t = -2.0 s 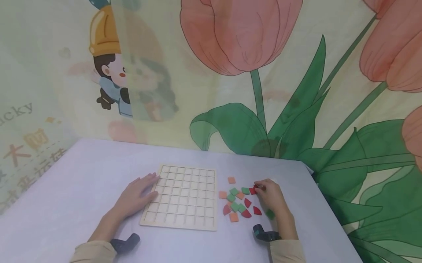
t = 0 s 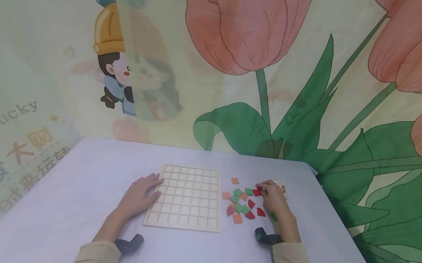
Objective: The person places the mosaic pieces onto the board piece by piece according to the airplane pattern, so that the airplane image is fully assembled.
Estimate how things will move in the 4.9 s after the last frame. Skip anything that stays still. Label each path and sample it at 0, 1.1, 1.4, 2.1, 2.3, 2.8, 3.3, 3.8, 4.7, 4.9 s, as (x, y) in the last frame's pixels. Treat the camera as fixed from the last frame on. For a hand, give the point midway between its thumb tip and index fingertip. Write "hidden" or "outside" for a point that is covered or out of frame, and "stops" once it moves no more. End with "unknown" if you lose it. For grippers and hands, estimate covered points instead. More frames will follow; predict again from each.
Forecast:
red quarter-circle mosaic piece: (260, 188) (261, 187) (260, 186) (257, 182) (254, 179) (232, 177) (217, 183) (214, 185) stops
right hand: (258, 190) (258, 186) (257, 186) (256, 183) (253, 180) (231, 178) (217, 183) (213, 185) stops

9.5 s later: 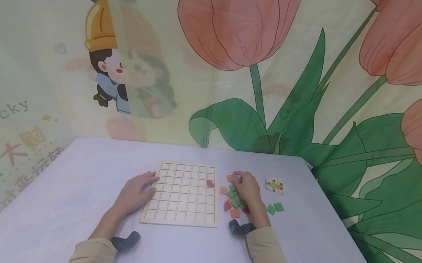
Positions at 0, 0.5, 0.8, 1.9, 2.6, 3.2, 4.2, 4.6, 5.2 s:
orange square mosaic piece: (230, 178) (230, 178) (230, 178) (230, 179) (231, 176) (224, 178) (213, 186) (212, 188) (210, 190)
right hand: (232, 178) (231, 179) (231, 179) (229, 179) (229, 175) (223, 177) (213, 187) (212, 189) (211, 190)

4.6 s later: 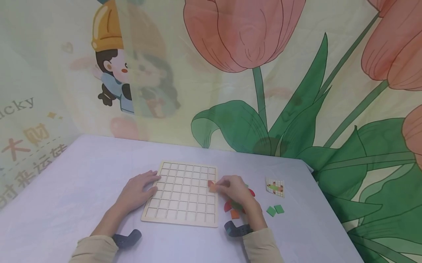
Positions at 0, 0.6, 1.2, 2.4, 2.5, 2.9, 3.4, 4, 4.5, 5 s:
right hand: (212, 189) (212, 190) (212, 190) (212, 193) (212, 193) (211, 193) (211, 193) (211, 193) (222, 186) (242, 185)

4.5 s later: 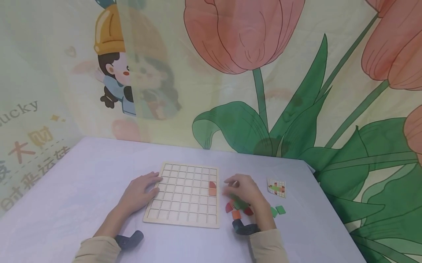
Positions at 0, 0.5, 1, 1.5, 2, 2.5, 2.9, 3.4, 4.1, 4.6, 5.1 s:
red quarter-circle mosaic piece: (253, 193) (253, 193) (253, 193) (252, 191) (252, 191) (254, 190) (254, 186) (247, 185) (236, 190) (227, 191) (220, 193)
right hand: (223, 187) (243, 186) (249, 190) (249, 193) (250, 194) (251, 194) (250, 189) (244, 188) (232, 193) (226, 194) (220, 194)

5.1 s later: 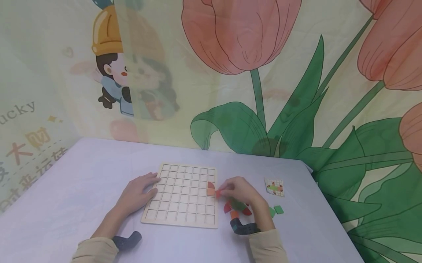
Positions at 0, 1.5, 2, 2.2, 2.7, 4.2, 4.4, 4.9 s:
red quarter-circle mosaic piece: (218, 194) (211, 200) stops
right hand: (218, 194) (211, 201) stops

